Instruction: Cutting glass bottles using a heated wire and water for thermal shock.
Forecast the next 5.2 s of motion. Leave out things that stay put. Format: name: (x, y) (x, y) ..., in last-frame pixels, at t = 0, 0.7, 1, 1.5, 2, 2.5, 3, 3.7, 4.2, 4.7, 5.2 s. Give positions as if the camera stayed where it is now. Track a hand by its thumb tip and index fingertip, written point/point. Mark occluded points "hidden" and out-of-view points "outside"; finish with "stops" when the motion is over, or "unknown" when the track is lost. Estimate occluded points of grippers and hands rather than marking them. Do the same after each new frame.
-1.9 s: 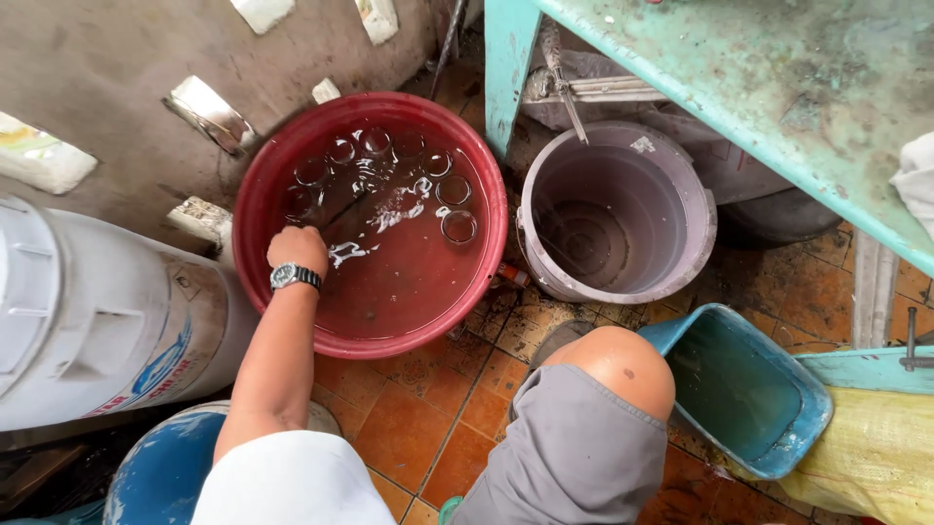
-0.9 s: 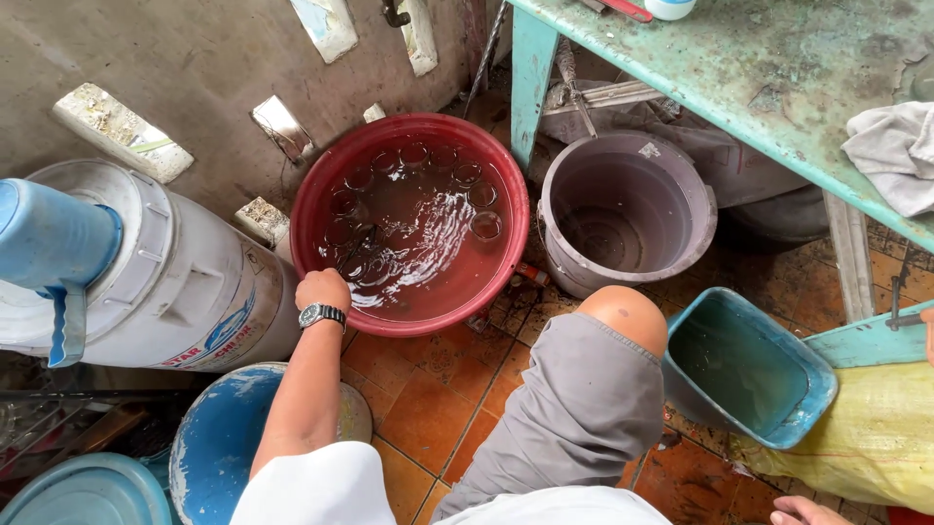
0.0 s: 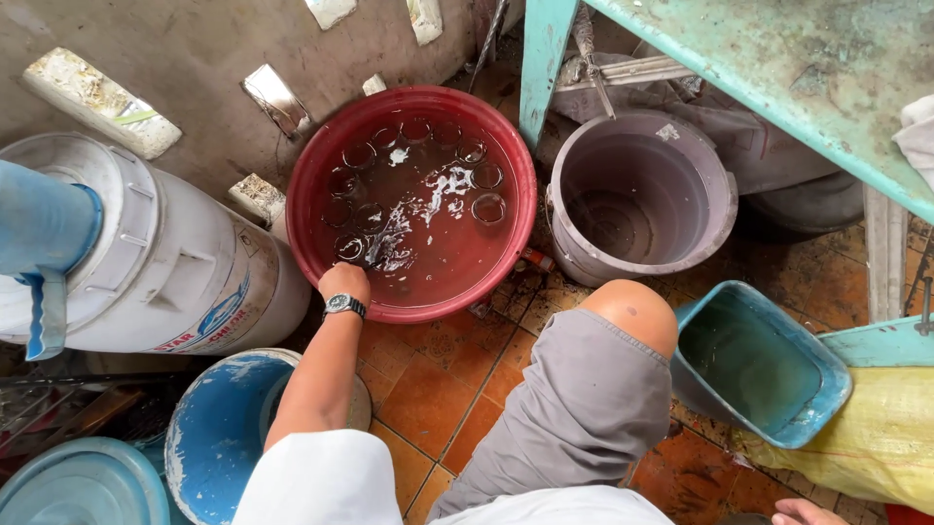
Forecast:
black twisted wire hook: (375, 245) (387, 220) (395, 212) (392, 210) (396, 196) (374, 255) (481, 166) outside (868, 11) stops
left hand: (355, 277)/(351, 283) (370, 242)/(365, 241) (366, 229)/(361, 227) (374, 226)/(369, 227) (358, 234)/(362, 235) (355, 289)/(357, 272) (444, 259)/(441, 239) (805, 48)/(818, 19) outside outside outside

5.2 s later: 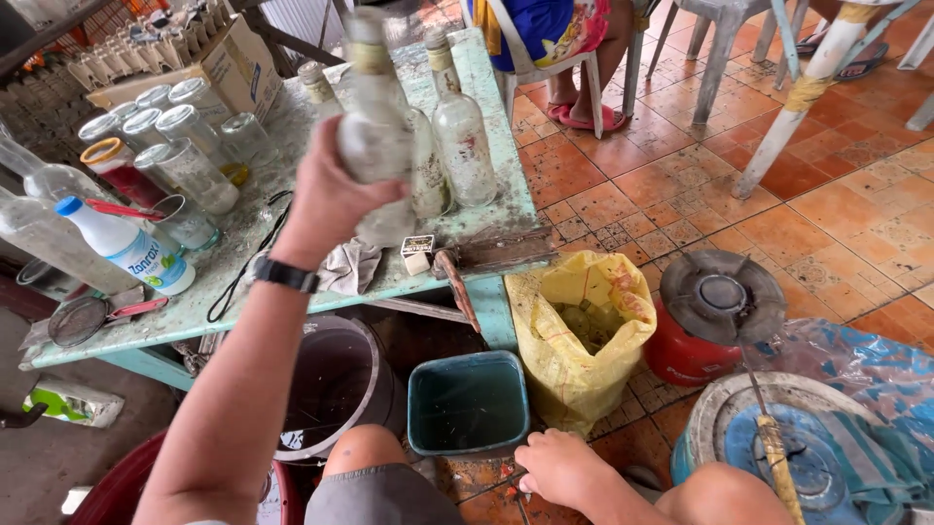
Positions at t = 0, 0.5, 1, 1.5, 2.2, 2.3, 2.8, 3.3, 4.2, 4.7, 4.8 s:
black twisted wire hook: (251, 255) (251, 255) (251, 255) (251, 255) (251, 255) (251, 255) (251, 255) (251, 255) (272, 250) (285, 305) (311, 317)
clear glass bottle: (376, 146) (566, 214) (555, 226) (545, 225) stops
left hand: (410, 194)/(363, 118) (561, 255)/(567, 201) (555, 268)/(564, 182) (412, 344)/(371, 368) (358, 368)/(352, 381) (363, 369)/(352, 388) (343, 356)/(349, 357) (309, 326)/(308, 337) (240, 296)/(244, 307) (301, 395)/(310, 388) (340, 410)/(348, 400)
right hand: (524, 484)/(535, 473) (531, 476)/(539, 463) (535, 475)/(543, 459) (546, 480)/(553, 468) (630, 380)/(632, 369) (632, 381)/(634, 371) (611, 425)/(619, 419) (594, 428)/(600, 424) (551, 471)/(555, 460) (541, 417)/(541, 404) (539, 407)/(540, 398)

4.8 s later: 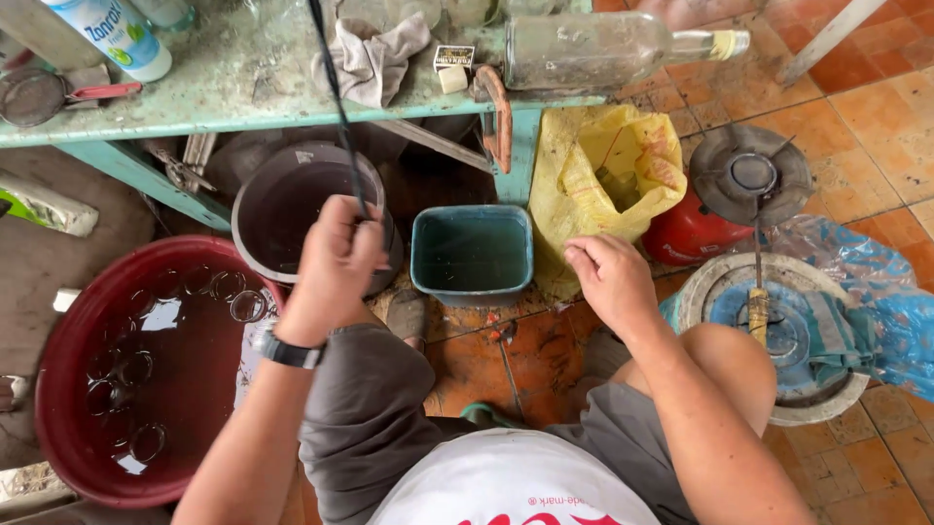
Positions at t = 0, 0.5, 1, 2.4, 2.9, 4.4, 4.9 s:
black twisted wire hook: (340, 117) (430, 194) (507, 295) (480, 244) (460, 271) (481, 269) (469, 271)
left hand: (369, 227)/(377, 219) (497, 280)/(488, 277) (347, 223)/(338, 217) (271, 114)/(262, 95) (257, 114)/(253, 100) stops
right hand: (565, 255)/(565, 248) (487, 308)/(483, 263) (553, 300)/(558, 293) (523, 265)/(507, 258) (465, 267)/(469, 278) (492, 264)/(496, 269) (481, 273)/(483, 283)

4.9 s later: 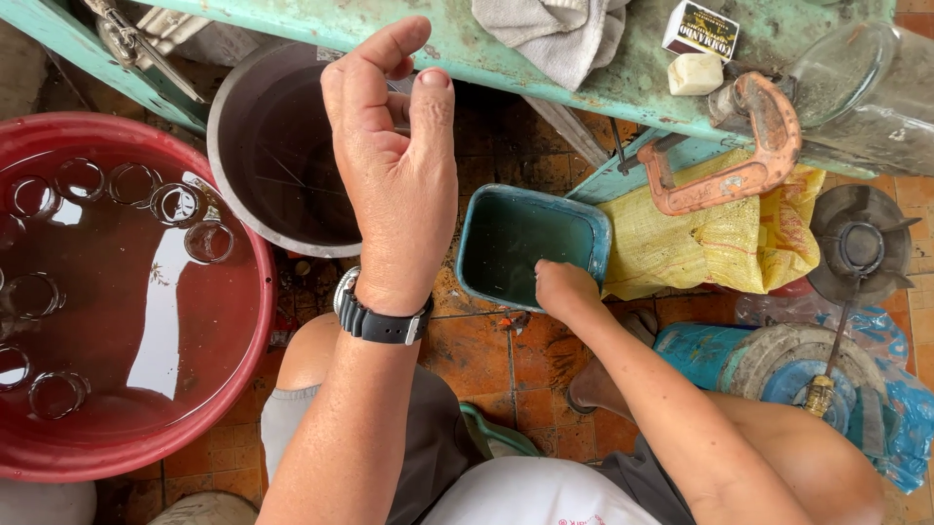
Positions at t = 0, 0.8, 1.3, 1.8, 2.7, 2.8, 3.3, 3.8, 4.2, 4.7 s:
black twisted wire hook: (533, 273) (545, 269) (552, 266) (561, 266) (553, 257) (542, 249) (531, 261) (559, 271) (570, 281) (562, 253)
left hand: (431, 71)/(418, 27) (440, 74)/(428, 27) (441, 77)/(429, 27) (452, 75)/(441, 26) (459, 84)/(451, 37) (461, 84)/(453, 39) (461, 85)/(456, 41) (467, 89)/(461, 46) (471, 90)/(468, 51) (474, 87)/(469, 45)
right hand: (547, 280)/(546, 292) (564, 293)/(541, 289) (588, 277)/(572, 275) (602, 278)/(590, 272) (575, 277)/(578, 267) (565, 267)/(560, 258) (566, 277)/(557, 279) (595, 284)/(591, 292) (591, 280)/(587, 280) (586, 268)/(580, 266)

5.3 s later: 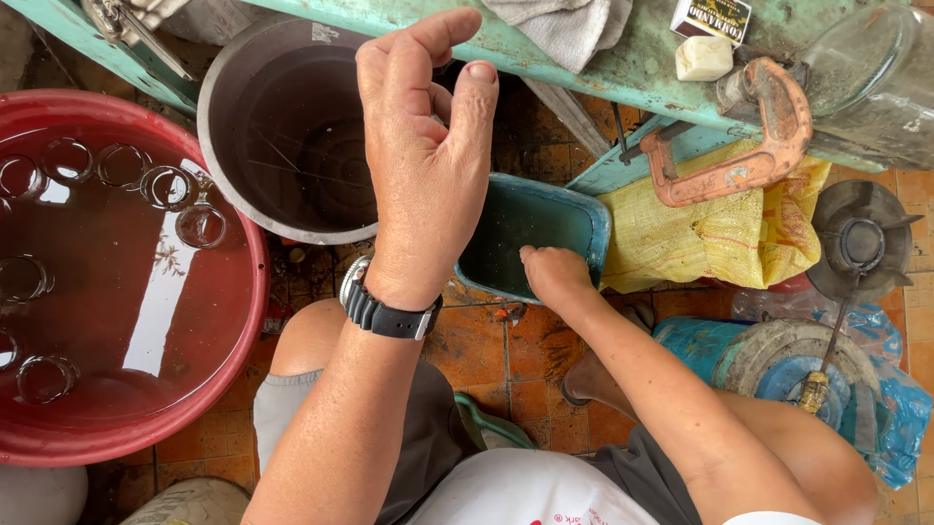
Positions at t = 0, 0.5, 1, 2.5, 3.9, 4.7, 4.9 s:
black twisted wire hook: hidden hidden (556, 253) (535, 266) (548, 247) (547, 263) (553, 260)
right hand: (547, 271)/(531, 262) (558, 272)/(543, 269) (611, 269)/(591, 270) (546, 263)/(542, 277) (573, 269)/(569, 257) (565, 270)/(562, 273) (561, 258)/(564, 281)

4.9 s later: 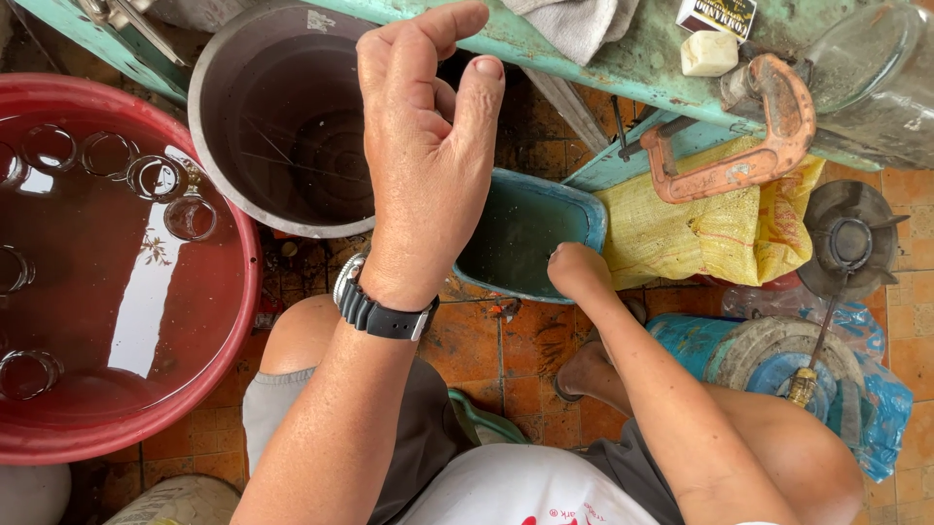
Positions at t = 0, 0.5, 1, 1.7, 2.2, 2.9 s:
black twisted wire hook: (547, 255) (521, 264) (560, 264) (562, 273) (563, 280) (586, 325)
left hand: (481, 65)/(481, 16) (487, 66)/(484, 19) (467, 64)/(464, 16) (445, 66)/(443, 15) (458, 66)/(452, 14) (486, 77)/(489, 33)
right hand: (555, 254)/(559, 276) (537, 260)/(526, 267) (575, 269)/(575, 285) (533, 261)/(529, 274) (586, 280)/(573, 286) (623, 354)/(601, 344)

